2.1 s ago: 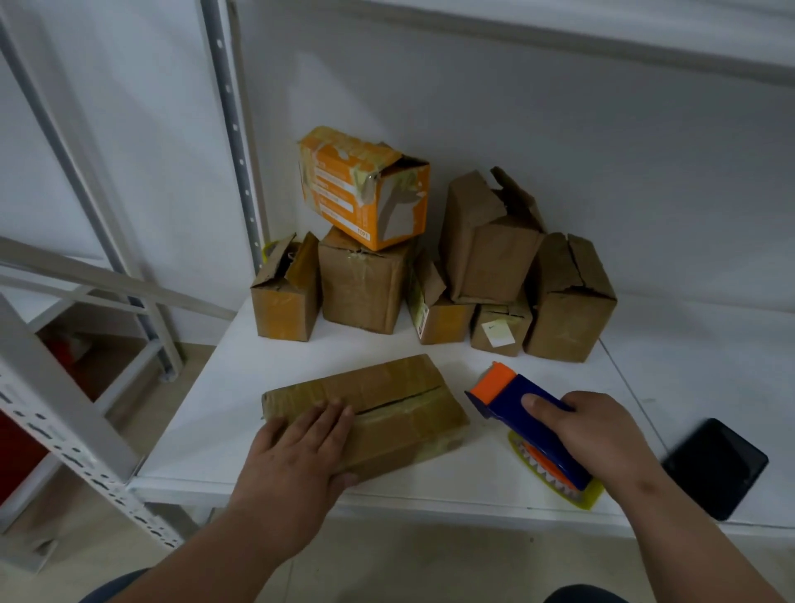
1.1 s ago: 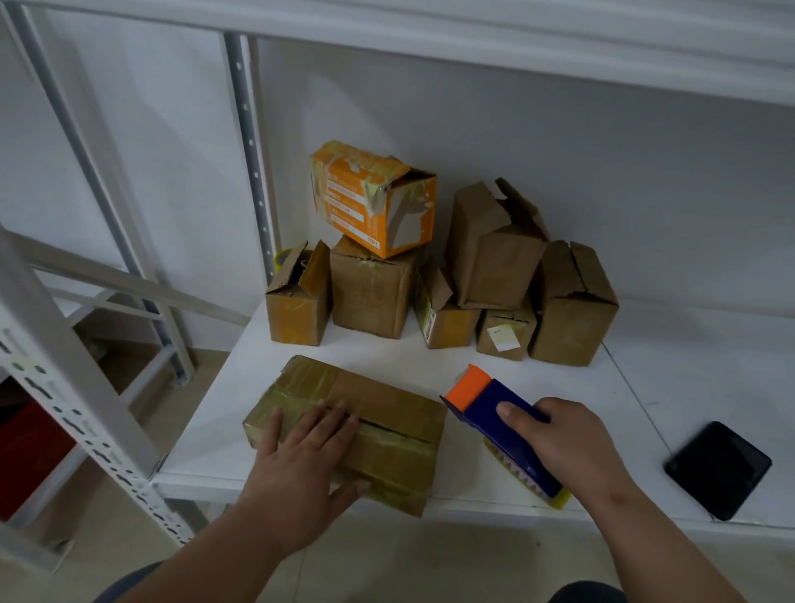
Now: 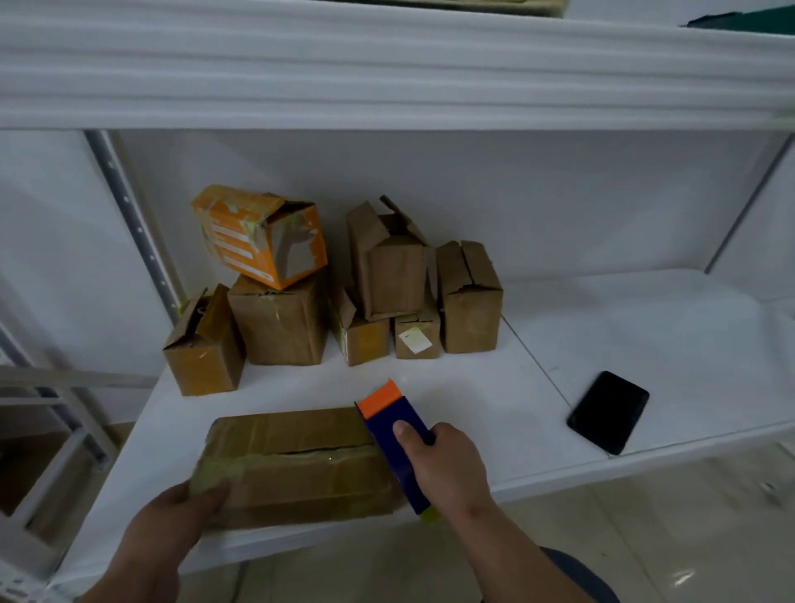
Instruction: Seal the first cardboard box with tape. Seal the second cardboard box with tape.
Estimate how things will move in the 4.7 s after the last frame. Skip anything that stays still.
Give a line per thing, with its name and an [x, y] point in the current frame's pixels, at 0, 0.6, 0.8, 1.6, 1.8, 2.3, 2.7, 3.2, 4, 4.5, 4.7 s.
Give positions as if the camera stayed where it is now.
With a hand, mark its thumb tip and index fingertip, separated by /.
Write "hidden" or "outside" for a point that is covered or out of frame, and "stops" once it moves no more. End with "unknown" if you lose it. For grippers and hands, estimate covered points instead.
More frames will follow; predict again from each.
flat taped cardboard box: [301, 465] [347, 451] [353, 438] [555, 365] [557, 321] [549, 325] stops
brown cardboard box with large shipping label: [470, 297] [470, 297] [470, 297] [470, 297] [470, 297] [470, 297] [468, 292] [487, 304] [330, 441] [329, 459] [326, 463]
blue and orange tape dispenser: [400, 445] [473, 439] [543, 423] [698, 334] [704, 316] [642, 334] [606, 336] [610, 357] [467, 412] [425, 359] [381, 374]
left hand: [231, 485]/[221, 491] [278, 474]/[281, 465] [292, 461]/[291, 455] [518, 370]/[514, 371] [550, 341]/[533, 348] [535, 316]/[506, 308] [515, 299]/[479, 272] [506, 280]/[492, 271] [279, 483]/[287, 445] [234, 482]/[261, 450] [233, 442]/[236, 401]
right hand: [402, 416]/[417, 445] [483, 413]/[485, 450] [554, 397]/[545, 429] [711, 322]/[696, 346] [715, 310]/[706, 336] [653, 327]/[646, 351] [615, 327]/[616, 352] [620, 345]/[615, 372] [475, 396]/[485, 432] [425, 350]/[435, 360] [377, 362]/[401, 372]

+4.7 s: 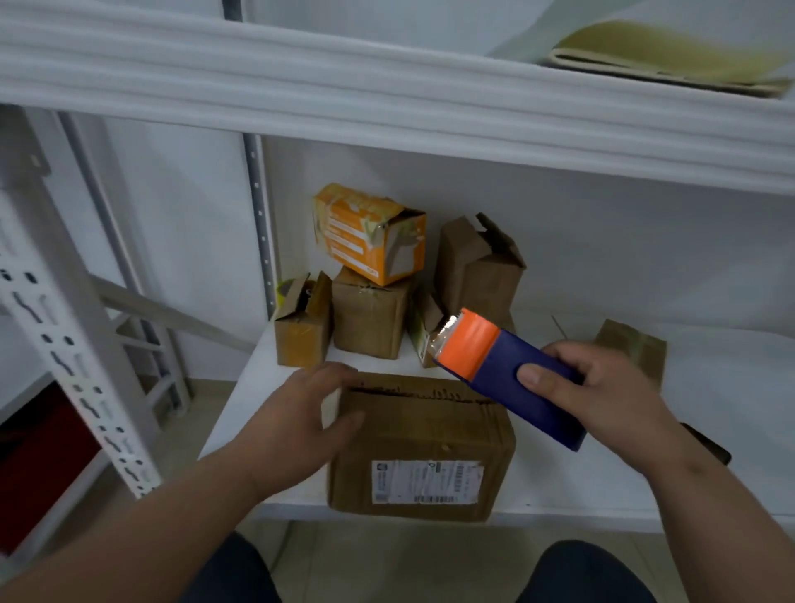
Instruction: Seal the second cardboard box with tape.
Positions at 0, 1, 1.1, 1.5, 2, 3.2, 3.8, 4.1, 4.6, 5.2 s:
blue and orange tape dispenser: [512, 375] [465, 428] [464, 428] [453, 384] [499, 379] [520, 382] [516, 388] [515, 394] [518, 399] [551, 382]
left hand: [364, 409]/[373, 375] [387, 381]/[397, 387] [383, 383]/[392, 389] [366, 343]/[373, 354] [289, 329]/[300, 334] [310, 396]/[311, 393] [330, 414]/[325, 423] [364, 370]/[339, 336] [414, 462]/[402, 371] [412, 458]/[397, 370]
right hand: [517, 364]/[524, 378] [492, 430]/[470, 397] [487, 433]/[466, 393] [455, 377]/[465, 379] [494, 365]/[499, 373] [473, 365]/[503, 371] [469, 378]/[501, 378] [469, 382]/[498, 378] [477, 384]/[505, 383] [523, 364]/[539, 374]

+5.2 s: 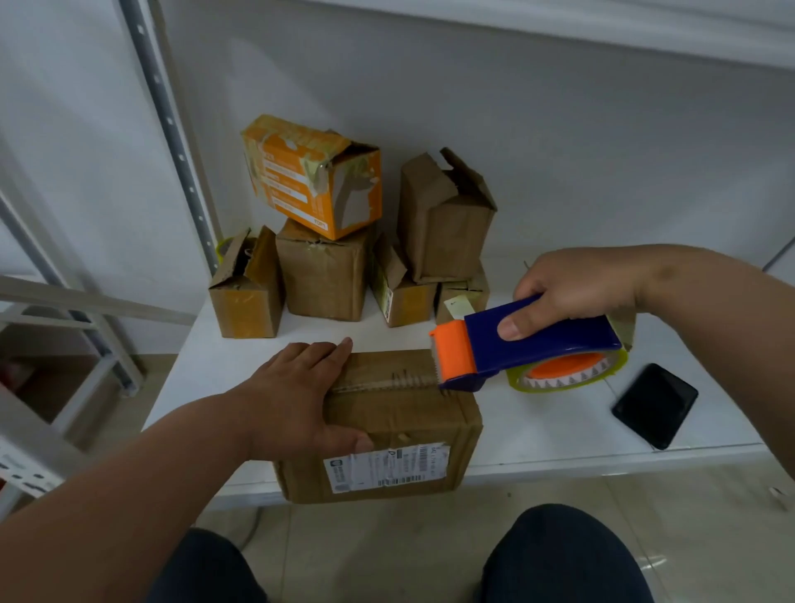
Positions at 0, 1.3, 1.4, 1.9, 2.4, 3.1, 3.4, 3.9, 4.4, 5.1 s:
brown cardboard box with large shipping label: [376, 426] [376, 426] [376, 426] [376, 426] [376, 426] [368, 375] [368, 382] [360, 386] [343, 387] [343, 387]
blue and orange tape dispenser: [528, 344] [545, 371] [546, 371] [536, 378] [532, 403] [536, 388] [538, 392] [512, 385] [494, 409] [439, 424]
left hand: [371, 441]/[353, 338] [379, 446]/[382, 347] [386, 448]/[391, 351] [449, 435]/[449, 353] [450, 435]/[452, 353] [443, 439]/[438, 376] [364, 480]/[404, 418] [381, 415]/[390, 357] [397, 341]/[406, 347] [329, 354]/[342, 369]
right hand: [495, 327]/[514, 335] [504, 361]/[539, 360] [502, 361]/[538, 361] [496, 363]/[530, 358] [499, 375]/[512, 387] [518, 360]/[535, 381] [525, 362]/[540, 383] [506, 359]/[521, 381] [517, 405]/[495, 388] [457, 433]/[448, 406]

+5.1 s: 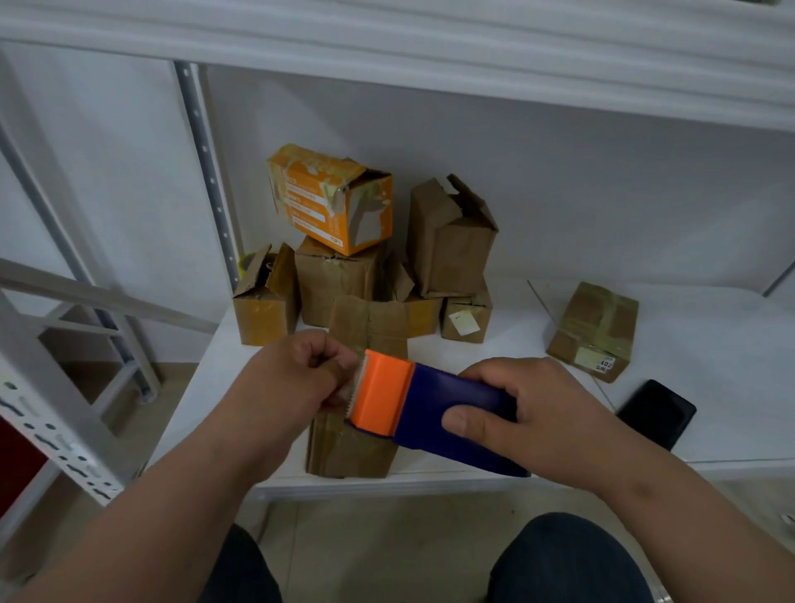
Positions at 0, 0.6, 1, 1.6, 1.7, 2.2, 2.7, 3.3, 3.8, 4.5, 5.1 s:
blue and orange tape dispenser: [439, 412] [511, 393] [509, 389] [483, 405] [483, 405] [473, 414] [484, 415] [488, 415] [473, 439] [511, 415] [525, 398]
left hand: [344, 353]/[355, 367] [291, 348]/[296, 357] [302, 373]/[304, 377] [303, 387]/[297, 384] [307, 400]/[287, 374] [388, 423]/[377, 353] [390, 426]/[378, 353] [386, 426]/[376, 355] [390, 426]/[374, 355] [354, 431]/[384, 349] [387, 403]/[390, 348]
right hand: [452, 414]/[447, 399] [500, 373]/[503, 387] [481, 362]/[494, 377] [454, 383]/[474, 393] [454, 383]/[472, 393] [450, 389]/[469, 405] [474, 394]/[475, 408] [461, 399]/[483, 407] [441, 409]/[454, 425] [489, 389]/[510, 410] [504, 368]/[530, 393]

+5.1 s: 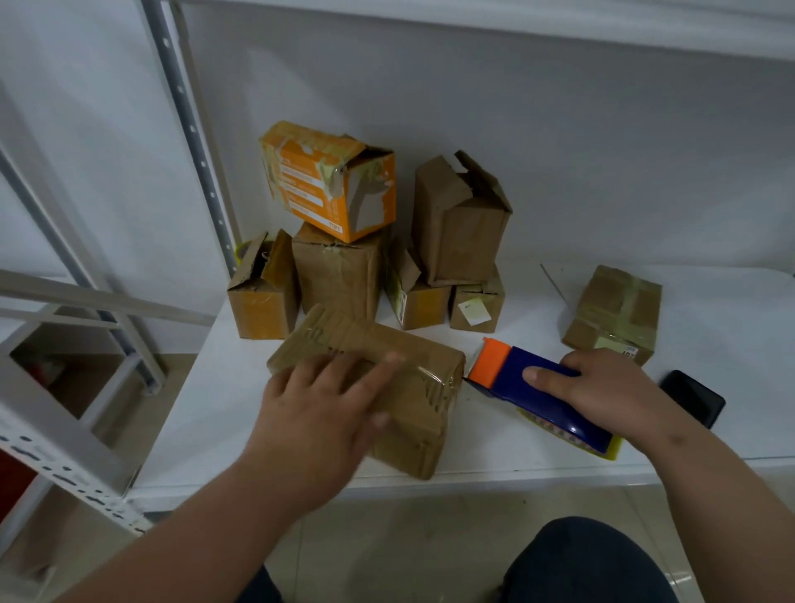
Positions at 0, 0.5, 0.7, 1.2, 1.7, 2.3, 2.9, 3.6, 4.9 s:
brown cardboard box with large shipping label: [373, 384] [371, 382] [385, 375] [389, 374] [368, 374] stops
blue and orange tape dispenser: [544, 398] [543, 414] [545, 414] [535, 388] [491, 413] [472, 433] [457, 440] [462, 424] [497, 400]
left hand: [392, 408]/[394, 346] [446, 412]/[425, 349] [406, 418]/[425, 355] [375, 405]/[405, 352] [399, 345]/[421, 358] [385, 397]/[408, 393] [376, 423]/[396, 425] [316, 375]/[333, 383] [306, 391]/[308, 399]
right hand: [521, 365]/[549, 391] [516, 384]/[546, 405] [518, 384]/[546, 404] [524, 360]/[539, 381] [517, 400]/[488, 402] [497, 424]/[472, 419] [480, 430]/[458, 428] [467, 420]/[471, 417] [463, 370]/[487, 386]

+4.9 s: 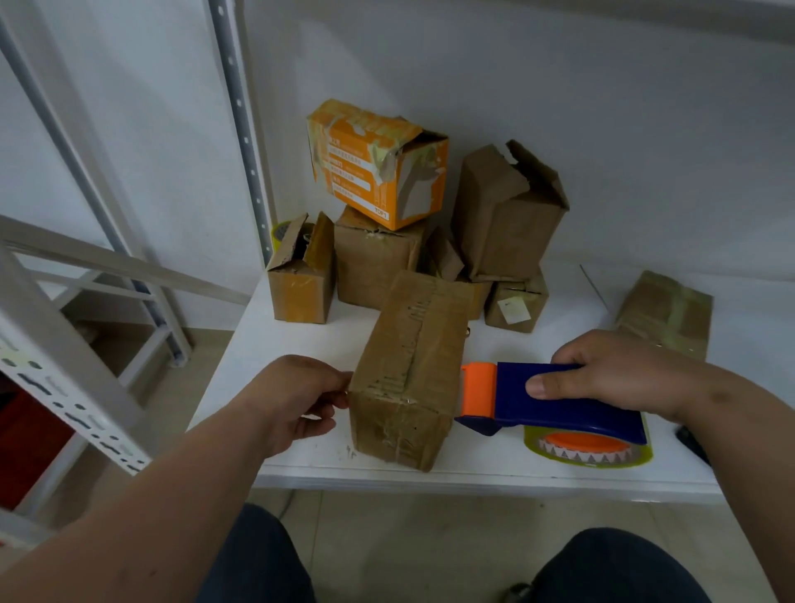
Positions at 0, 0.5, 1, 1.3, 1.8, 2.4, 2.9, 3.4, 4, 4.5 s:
brown cardboard box with large shipping label: [410, 369] [410, 369] [410, 369] [410, 369] [410, 369] [410, 369] [410, 369] [436, 376] [629, 328] [627, 259]
blue and orange tape dispenser: [554, 408] [539, 408] [560, 427] [558, 429] [538, 426] [524, 471] [543, 436] [566, 429] [726, 376] [741, 323]
left hand: [350, 381]/[351, 388] [382, 315]/[385, 283] [459, 403]/[442, 337] [459, 394]/[443, 337] [451, 390]/[444, 338] [453, 391]/[439, 336] [469, 404]/[443, 338] [475, 420]/[449, 331] [677, 369]/[635, 290] [681, 283]/[638, 235]
right hand: [520, 373]/[542, 392] [512, 379]/[530, 395] [555, 407]/[552, 421] [539, 401]/[553, 423] [509, 393]/[521, 411] [489, 440]/[516, 455] [517, 403]/[542, 428] [562, 397]/[574, 430] [744, 352]/[730, 386] [760, 302]/[744, 337]

